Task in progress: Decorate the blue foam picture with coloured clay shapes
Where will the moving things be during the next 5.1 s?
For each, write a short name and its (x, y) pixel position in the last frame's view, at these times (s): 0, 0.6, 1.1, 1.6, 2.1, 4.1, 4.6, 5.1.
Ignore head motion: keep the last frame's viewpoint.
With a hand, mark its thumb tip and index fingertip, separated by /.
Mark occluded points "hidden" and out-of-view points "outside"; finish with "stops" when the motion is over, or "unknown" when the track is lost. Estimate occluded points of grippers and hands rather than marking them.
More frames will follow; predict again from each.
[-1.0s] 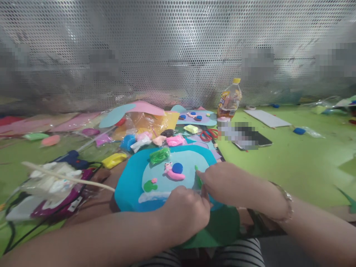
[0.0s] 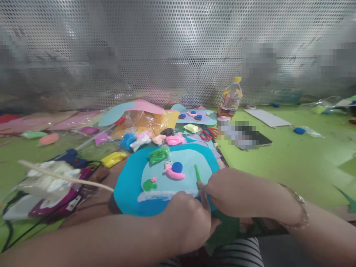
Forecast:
left hand: (215, 223)/(204, 197) (219, 233)/(205, 210) (217, 229)/(211, 200) (217, 229)/(210, 200) (217, 229)/(207, 202) (209, 215)/(197, 179) stops
right hand: (212, 194)/(216, 199) (212, 195)/(216, 202) (212, 186)/(214, 191) (216, 193)/(206, 192) (215, 195)/(217, 202) (222, 200)/(208, 190) (220, 204)/(205, 192) unknown

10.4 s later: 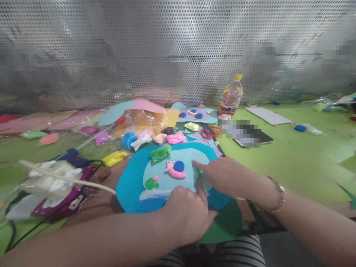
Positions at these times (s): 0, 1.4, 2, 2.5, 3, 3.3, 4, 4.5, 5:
left hand: (213, 214)/(202, 182) (212, 207)/(201, 172) (215, 209)/(200, 176) (212, 210)/(198, 183) (210, 206)/(205, 178) (210, 207)/(201, 179) (212, 209)/(199, 178) (213, 208)/(197, 203) (204, 212)/(201, 216)
right hand: (212, 174)/(194, 161) (218, 200)/(210, 191) (220, 192)/(200, 172) (218, 186)/(201, 170) (220, 207)/(220, 207) (220, 201)/(213, 195) (218, 194)/(202, 180) (219, 194)/(198, 175) (217, 194)/(195, 174)

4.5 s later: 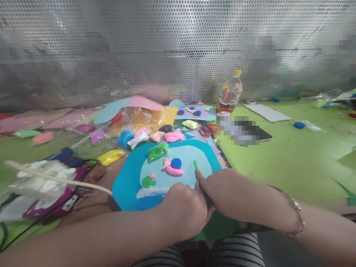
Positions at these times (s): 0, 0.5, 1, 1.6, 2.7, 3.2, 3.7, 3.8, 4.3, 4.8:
blue foam picture with clay shapes: (168, 174) (168, 174) (168, 174) (168, 174) (156, 151) (161, 159) (168, 172) (168, 172) (163, 169) (163, 170)
pink plastic sculpting tool: hidden hidden hidden hidden (204, 158) hidden hidden hidden (212, 143) (190, 150)
left hand: (211, 207)/(195, 201) (202, 210)/(199, 215) (199, 211)/(199, 215) (202, 210)/(207, 200) (170, 154)/(197, 131) (177, 167)/(205, 149) (201, 190)/(216, 177) (204, 193)/(216, 181) (194, 194)/(200, 185) (224, 243)/(216, 195)
right hand: (217, 192)/(196, 173) (215, 192)/(192, 172) (216, 193)/(192, 174) (205, 178)/(194, 171) (215, 129)/(206, 129) unknown

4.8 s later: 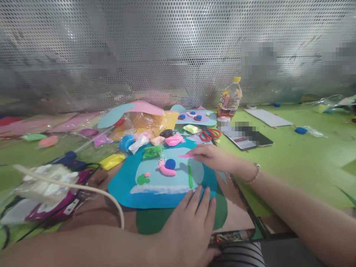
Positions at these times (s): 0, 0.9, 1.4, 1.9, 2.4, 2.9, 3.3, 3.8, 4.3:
pink plastic sculpting tool: (189, 156) (204, 159) (203, 162) (197, 167) (196, 164) (196, 169) (196, 170) (197, 171) hidden
left hand: (224, 253)/(216, 201) (227, 246)/(212, 190) (223, 235)/(209, 187) (221, 233)/(208, 185) (223, 236)/(207, 184) (221, 231)/(208, 184) (220, 229)/(209, 182) stops
right hand: (195, 156)/(186, 158) (208, 158)/(204, 164) (210, 166)/(205, 168) (203, 182)/(207, 182) (207, 170)/(198, 164) (204, 177)/(192, 162) (204, 176)/(193, 160) (205, 179)/(194, 164) (206, 184)/(196, 170)

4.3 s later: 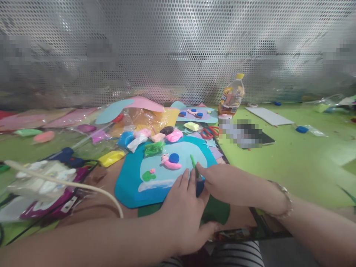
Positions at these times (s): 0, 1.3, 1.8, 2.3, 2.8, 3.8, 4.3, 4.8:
left hand: (221, 227)/(211, 182) (221, 227)/(211, 182) (220, 227)/(211, 182) (222, 227)/(210, 182) (223, 226)/(210, 183) (222, 226)/(217, 187) (221, 225)/(214, 186) (219, 224)/(208, 184)
right hand: (208, 182)/(197, 168) (207, 179)/(196, 165) (206, 179)/(195, 166) (210, 184)/(198, 172) (211, 184)/(206, 179) (212, 195)/(205, 186) (209, 201)/(200, 181) (211, 182)/(194, 169)

